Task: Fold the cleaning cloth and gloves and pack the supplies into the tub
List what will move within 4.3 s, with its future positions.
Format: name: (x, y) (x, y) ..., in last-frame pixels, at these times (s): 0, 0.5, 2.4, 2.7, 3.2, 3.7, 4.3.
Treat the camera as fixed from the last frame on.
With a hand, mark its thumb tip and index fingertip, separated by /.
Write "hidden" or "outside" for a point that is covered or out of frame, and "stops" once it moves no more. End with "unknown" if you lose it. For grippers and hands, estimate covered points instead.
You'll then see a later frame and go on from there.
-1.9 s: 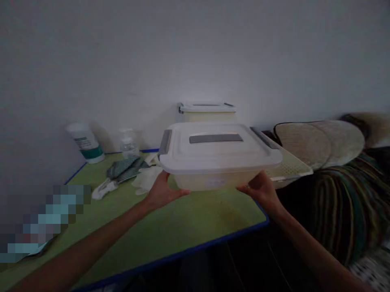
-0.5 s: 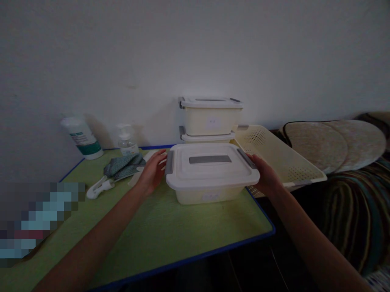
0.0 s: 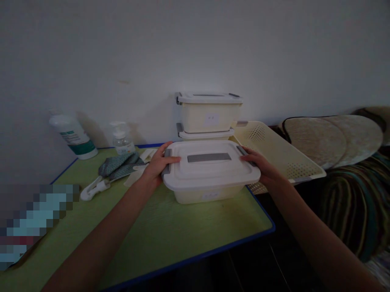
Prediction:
white tub lid with grey handle: (210, 163) (210, 163) (210, 163) (210, 163) (210, 162) (211, 160) (216, 146)
left hand: (182, 158)/(173, 142) (181, 158)/(172, 141) (166, 162)/(171, 142) (162, 163)/(168, 145) (167, 187)/(176, 160) (172, 190)/(178, 157) (182, 175)/(179, 138)

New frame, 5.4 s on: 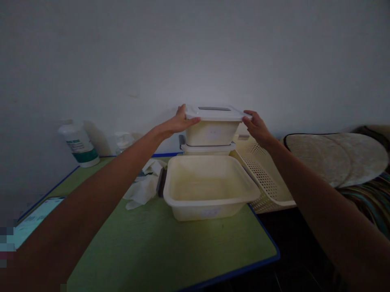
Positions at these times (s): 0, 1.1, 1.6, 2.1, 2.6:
left hand: (200, 119)/(190, 107) (192, 109)/(189, 109) (191, 111)/(185, 113) (192, 110)/(185, 113) (186, 110)/(177, 101)

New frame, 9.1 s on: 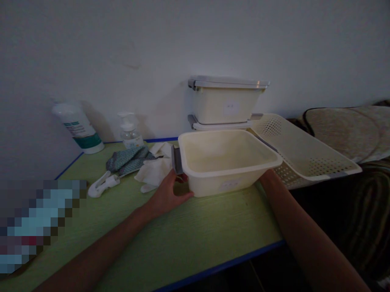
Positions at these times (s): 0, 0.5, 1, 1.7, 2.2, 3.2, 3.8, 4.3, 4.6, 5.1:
cream plastic tub with grey latches: (225, 162) (233, 159) (236, 158) (243, 156) stops
white rubber glove: (154, 173) (154, 173) (154, 173) (154, 173) (154, 173) (156, 180) (149, 178) (134, 159) (139, 150) (167, 159)
grey-green cleaning cloth: (129, 160) (129, 160) (129, 160) (129, 160) (129, 160) (129, 160) (129, 160) (129, 160) (129, 160) (120, 161)
left hand: (191, 190)/(185, 177) (194, 198)/(192, 167) (195, 201)/(196, 174) (199, 204)/(202, 176) (192, 195)/(196, 187) (153, 189)/(157, 185) (149, 173)/(144, 179) (123, 154)/(135, 161) (144, 168)/(149, 160) (138, 176)/(144, 167)

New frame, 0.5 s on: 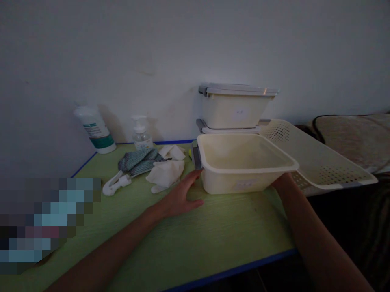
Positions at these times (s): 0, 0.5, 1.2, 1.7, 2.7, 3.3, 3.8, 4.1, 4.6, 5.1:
cream plastic tub with grey latches: (243, 164) (244, 163) (252, 161) stops
white rubber glove: (165, 174) (165, 174) (165, 174) (165, 174) (166, 181) (161, 179) (147, 160) (151, 152) (177, 162) (177, 162)
grey-green cleaning cloth: (140, 161) (140, 161) (140, 161) (140, 161) (140, 161) (140, 161) (140, 161) (140, 161) (131, 162) (150, 163)
left hand: (203, 201)/(202, 171) (204, 205)/(205, 178) (208, 208)/(211, 180) (201, 198)/(205, 190) (163, 190)/(167, 187) (161, 175)/(156, 180) (138, 155)/(147, 162) (155, 169)/(159, 162) (148, 177)/(154, 169) (156, 174)/(160, 174)

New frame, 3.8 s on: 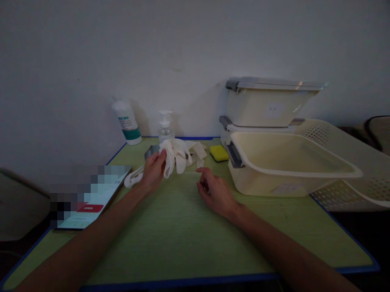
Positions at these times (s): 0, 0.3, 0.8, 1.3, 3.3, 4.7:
white rubber glove: (174, 154) (177, 147) (202, 158) stops
grey-green cleaning cloth: (152, 152) (152, 152) (157, 155) (174, 157) (176, 160) (176, 160)
left hand: (168, 149)/(173, 156) (180, 163)/(183, 157) (172, 170)/(177, 163) (181, 168)/(184, 169) (131, 107)/(124, 105) unknown
right hand: (201, 184)/(194, 171) (200, 184)/(193, 173) (198, 186)/(191, 176) (198, 187)/(195, 188) (197, 185)/(192, 182) (198, 185)/(193, 182)

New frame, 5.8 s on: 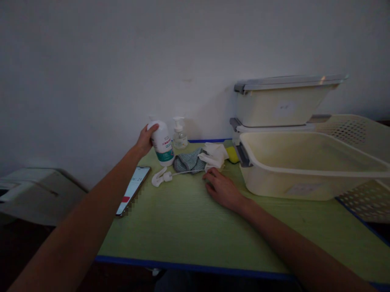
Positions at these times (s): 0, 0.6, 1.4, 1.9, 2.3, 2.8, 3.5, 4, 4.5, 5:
white disinfectant bottle with teal label: (161, 142) (161, 142) (161, 140) (158, 133) (176, 138) (202, 161) (211, 171) (211, 170) (211, 170) (209, 167)
left hand: (158, 124)/(159, 125) (168, 146)/(161, 143) (174, 155)/(163, 146) (177, 150)/(168, 142) (190, 161)/(188, 151) (205, 191)/(211, 171) (214, 201)/(220, 183) (213, 199)/(220, 183) (215, 199)/(220, 182) (218, 190)/(218, 177)
right hand: (208, 184)/(204, 181) (208, 184)/(203, 180) (208, 184)/(203, 181) (207, 184)/(203, 181) (210, 180)/(204, 179) (217, 163)/(203, 166) (211, 187)/(203, 175) (212, 184)/(205, 173) (209, 184)/(206, 172) (210, 180)/(213, 153)

